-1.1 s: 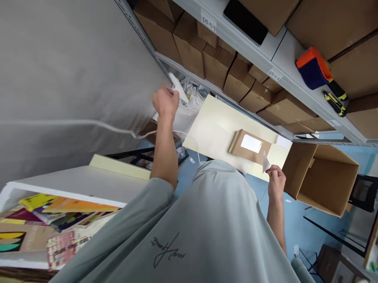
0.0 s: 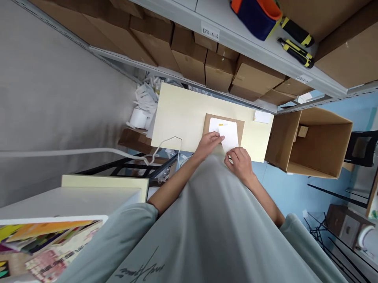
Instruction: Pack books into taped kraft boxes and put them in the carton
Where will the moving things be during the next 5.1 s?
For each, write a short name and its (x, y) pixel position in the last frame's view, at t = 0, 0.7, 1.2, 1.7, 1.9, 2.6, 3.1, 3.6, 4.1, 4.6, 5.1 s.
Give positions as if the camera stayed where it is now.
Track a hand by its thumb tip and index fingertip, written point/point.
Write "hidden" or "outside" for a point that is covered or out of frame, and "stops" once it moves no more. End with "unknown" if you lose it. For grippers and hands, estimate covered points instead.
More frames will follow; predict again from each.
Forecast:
white adhesive label: (229, 137) (236, 137) (244, 133) (220, 146) (220, 142) (222, 143) (221, 141) (220, 150) (224, 141) (223, 129) (222, 128)
left hand: (227, 136)/(222, 139) (234, 141)/(230, 139) (221, 135)/(219, 127) (198, 130)/(208, 116) (202, 135)/(204, 113) (201, 136)/(200, 113) (203, 143)/(206, 118) (209, 138)/(210, 126) (213, 139)/(212, 141) (211, 129)/(211, 131) (209, 127)/(210, 129)
right hand: (227, 155)/(224, 157) (249, 143)/(248, 144) (246, 147)/(243, 149) (235, 152)/(235, 154) (231, 148)/(232, 150) (233, 156)/(233, 159) (232, 154)/(233, 157) (234, 162)/(234, 164) (238, 146)/(237, 148) (233, 125)/(231, 126) (232, 123)/(230, 125)

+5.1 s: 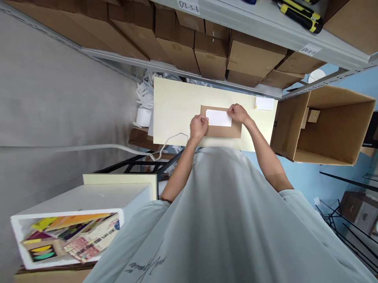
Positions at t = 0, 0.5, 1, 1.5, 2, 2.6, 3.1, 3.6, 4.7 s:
small taped kraft box: (221, 122) (221, 122) (221, 122) (221, 122) (221, 122) (221, 122) (221, 122) (225, 123) (257, 139)
left hand: (206, 119)/(207, 121) (206, 118)/(207, 121) (208, 117)/(207, 120) (219, 123)/(217, 111) (214, 123)/(211, 111) (216, 124)/(215, 112) (212, 122)/(210, 111) (202, 127)/(195, 124) (233, 129)/(228, 131)
right hand: (230, 113)/(228, 115) (229, 112)/(228, 114) (230, 112)/(227, 112) (220, 125)/(221, 114) (228, 124)/(230, 113) (225, 124)/(226, 113) (228, 123)/(227, 113) (234, 138)/(240, 127) (265, 135)/(261, 134)

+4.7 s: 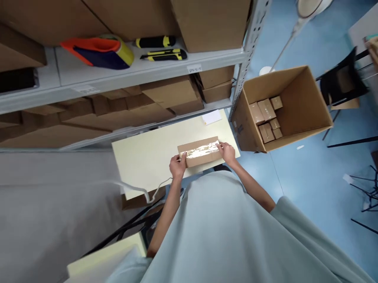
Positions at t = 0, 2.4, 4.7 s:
small taped kraft box: (200, 153) (309, 99) (279, 104)
left hand: (185, 153)/(183, 157) (305, 114)/(300, 113) (286, 117)/(285, 116)
right hand: (217, 143)/(218, 144) (301, 109)/(308, 104) (281, 110)/(281, 108)

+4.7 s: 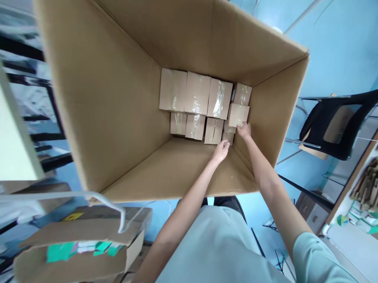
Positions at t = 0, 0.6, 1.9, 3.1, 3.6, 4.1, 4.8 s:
small taped kraft box: (239, 116) (237, 125) stops
left hand: (228, 145)/(229, 141) (204, 192)/(205, 173) unknown
right hand: (237, 126)/(241, 123) (236, 195)/(237, 178) unknown

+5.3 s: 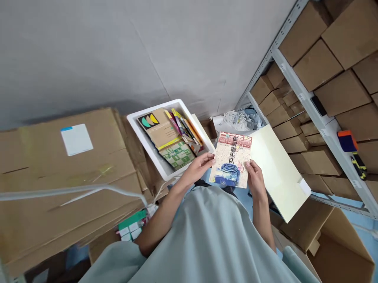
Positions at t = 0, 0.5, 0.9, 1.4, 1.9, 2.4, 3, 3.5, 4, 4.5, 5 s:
paperback book with red and blue cover art: (231, 160) (296, 179) (307, 174) (304, 155) (304, 152) (306, 144) (313, 155) (307, 154) (309, 150) (309, 153) (300, 147)
left hand: (218, 160)/(217, 160) (300, 179)/(290, 172) (312, 171)/(301, 170) (304, 163)/(301, 160) (304, 146)/(298, 150) (309, 144)/(300, 146) (309, 154)/(310, 152) (311, 150)/(300, 153) (302, 156)/(301, 155) (311, 144)/(303, 147) (308, 145)/(299, 147)
right hand: (246, 162)/(242, 162) (310, 185)/(298, 182) (317, 181)/(307, 177) (292, 163)/(297, 158) (313, 158)/(307, 157) (312, 154)/(310, 154) (321, 157)/(312, 157) (322, 159)/(314, 156) (304, 148)/(301, 149) (316, 156)/(307, 156) (309, 152)/(306, 153)

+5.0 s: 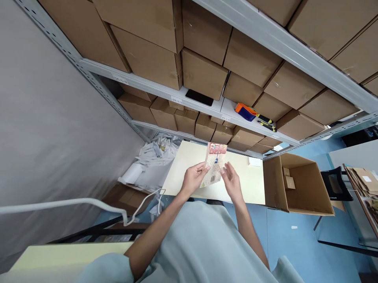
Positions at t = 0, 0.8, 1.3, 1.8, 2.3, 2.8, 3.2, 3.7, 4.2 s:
paperback book with red and blue cover art: (214, 164) (218, 169) (217, 171) (209, 173) (193, 159) (187, 152) (191, 153) stops
translucent white wrapping sheet: hidden hidden hidden hidden (203, 182) (203, 182) (204, 182) (203, 184) (224, 177)
left hand: (213, 168)/(214, 165) (210, 167)/(208, 162) (202, 167)/(202, 168) (198, 169)/(199, 164) (186, 163)/(183, 162) (177, 161)/(176, 155) (171, 175)/(170, 174) (166, 181)/(165, 182) (185, 175)/(182, 174)
right hand: (221, 169)/(225, 162) (229, 170)/(224, 165) (229, 176)/(225, 171) (221, 170)/(220, 163) (200, 162)/(203, 159) (193, 159)/(195, 157) (229, 178)/(232, 178) (234, 187)/(234, 188) (263, 178)/(263, 179)

